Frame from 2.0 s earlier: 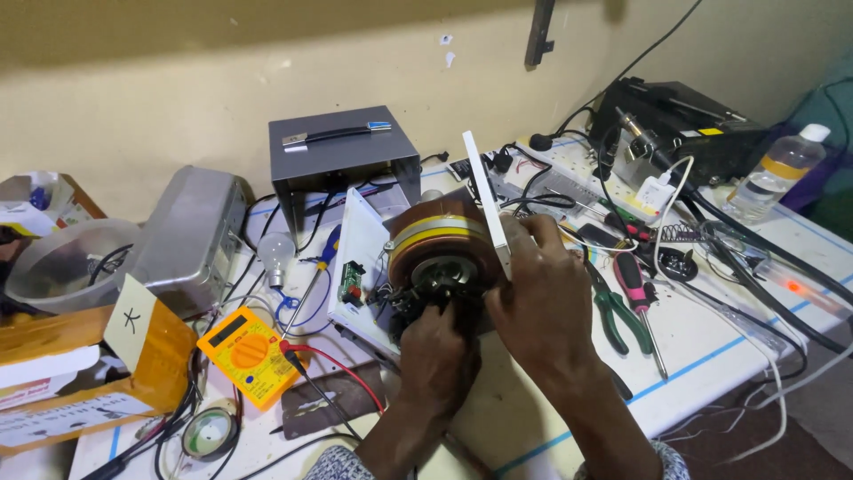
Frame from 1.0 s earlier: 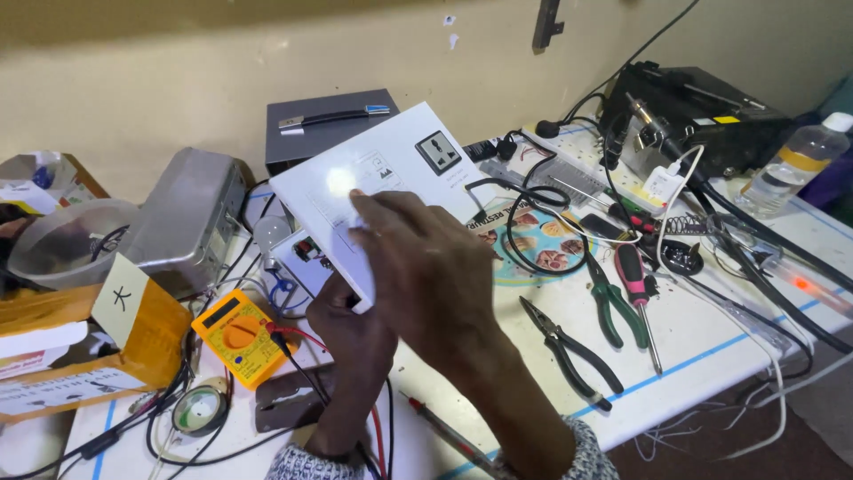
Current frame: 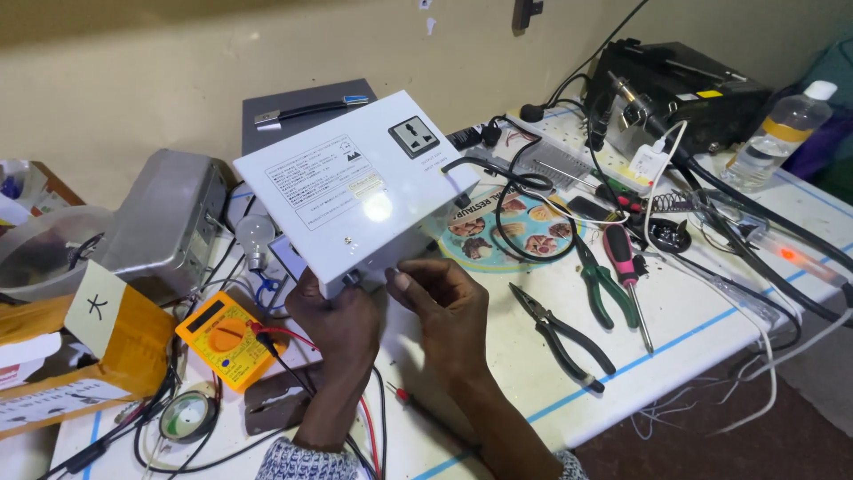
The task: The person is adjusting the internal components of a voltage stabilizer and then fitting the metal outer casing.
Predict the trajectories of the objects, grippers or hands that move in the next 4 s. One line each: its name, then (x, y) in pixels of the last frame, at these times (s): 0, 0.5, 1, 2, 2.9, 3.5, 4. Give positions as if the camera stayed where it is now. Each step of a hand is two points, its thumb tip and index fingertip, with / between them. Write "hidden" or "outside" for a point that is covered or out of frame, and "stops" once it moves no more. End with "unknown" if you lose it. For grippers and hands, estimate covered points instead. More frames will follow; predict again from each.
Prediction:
white voltage stabilizer chassis with coil: (353, 203) (354, 202) (352, 199) (364, 205) (380, 218) (402, 249) (411, 231)
left hand: (358, 290)/(355, 275) (344, 287)/(350, 275) (344, 275)/(325, 265) (355, 294)/(323, 274) (361, 292)/(365, 301) (416, 329)/(417, 314) (418, 303)/(426, 286)
right hand: (393, 278)/(402, 266) (377, 277)/(387, 270) (379, 268)/(387, 264) (479, 248)/(477, 222) (513, 218)/(466, 232) (483, 216)/(464, 231) (457, 290)/(468, 271)

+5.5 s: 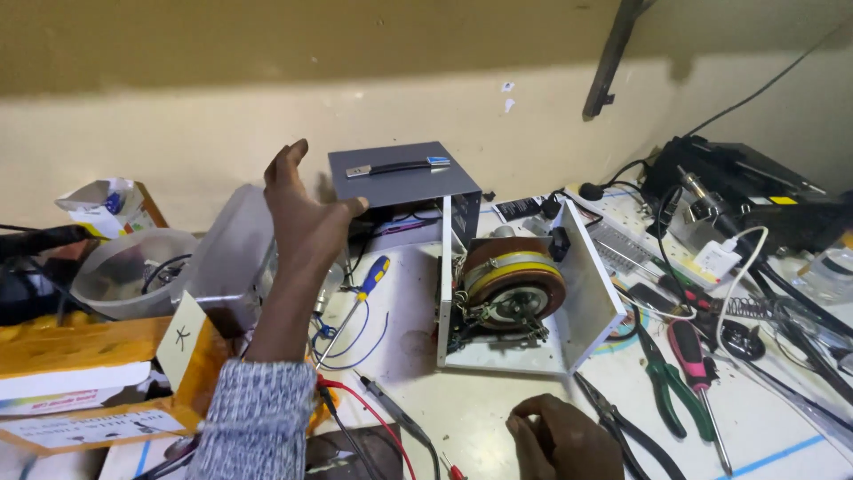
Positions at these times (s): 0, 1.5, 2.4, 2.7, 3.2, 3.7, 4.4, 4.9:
white voltage stabilizer chassis with coil: (517, 291) (517, 291) (517, 291) (517, 291) (517, 291) (504, 276) (501, 216) (543, 169)
grey metal cover with handle: (403, 183) (401, 185) (406, 105) (435, 98) (428, 99) (329, 68) (440, 102) (524, 61)
left hand: (361, 203)/(302, 149) (354, 207)/(354, 187) (329, 173)/(304, 114) (343, 166)/(327, 94) (337, 167)/(316, 89) (266, 134)/(244, 75) (342, 150)/(333, 75) (435, 57)/(458, 2)
right hand: (513, 421)/(515, 424) (744, 349)/(744, 331) (688, 378)/(598, 343) (670, 389)/(590, 356) (590, 340)/(638, 289) (577, 300)/(573, 262) (568, 216)/(568, 166) (623, 116)/(641, 74)

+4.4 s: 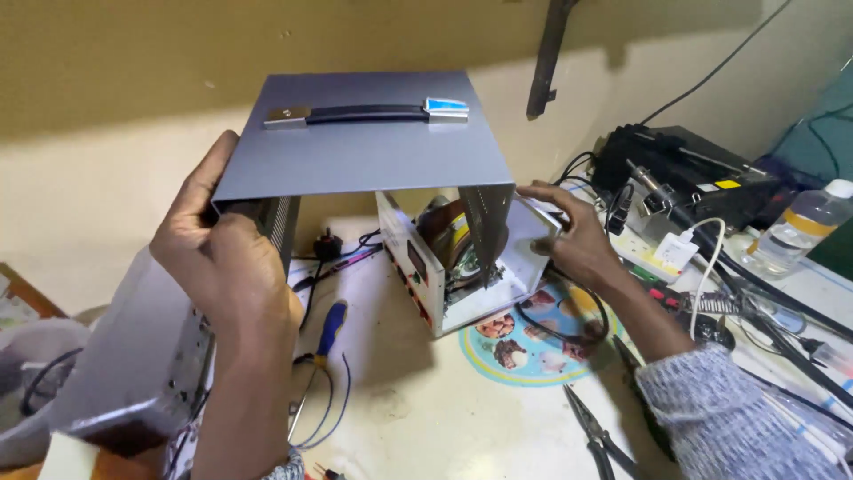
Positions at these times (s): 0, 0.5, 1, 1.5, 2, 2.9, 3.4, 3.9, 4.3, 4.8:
white voltage stabilizer chassis with coil: (460, 256) (506, 230) (506, 230) (506, 230) (506, 230) (506, 230) (436, 237) (385, 242) (386, 265) (388, 275)
grey metal cover with handle: (367, 149) (459, 82) (482, 163) (475, 221) (468, 245) (442, 264) (439, 235) (469, 231) (463, 235) (462, 236)
left hand: (249, 224)/(221, 129) (355, 86)/(372, 20) (385, 124)/(405, 90) (387, 164)/(399, 164) (378, 207)/(372, 178) (415, 324)/(364, 300) (409, 254)/(371, 250) (438, 239)/(394, 230) (447, 348)/(422, 308) (472, 372)/(418, 326)
right hand: (531, 241)/(523, 187) (585, 146)/(590, 86) (539, 191)/(603, 171) (522, 249)/(589, 208) (517, 285)/(560, 234) (508, 346)/(538, 309) (513, 224)/(518, 231) (548, 231)/(563, 239) (547, 227)/(555, 215) (546, 235)/(550, 217)

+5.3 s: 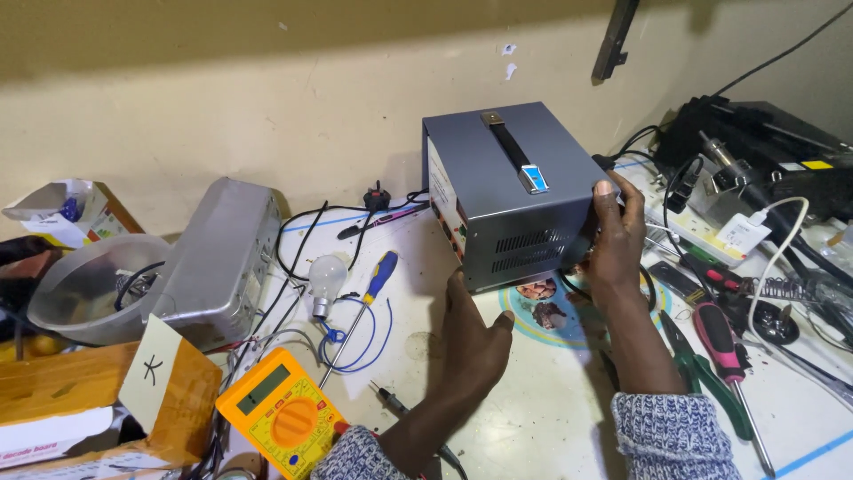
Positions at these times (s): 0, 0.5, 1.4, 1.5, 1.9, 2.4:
white voltage stabilizer chassis with coil: (445, 200) (445, 200) (446, 200) (445, 197) (436, 179) (437, 185)
left hand: (506, 314)/(465, 270) (507, 315)/(463, 271) (509, 310)/(458, 262) (498, 291)/(449, 236) (499, 230)/(464, 179) (471, 223)/(466, 180)
right hand: (606, 185)/(609, 171) (605, 184)/(610, 171) (602, 178)/(611, 168) (600, 179)/(610, 168) (597, 184)/(599, 173) (598, 185)/(580, 201)

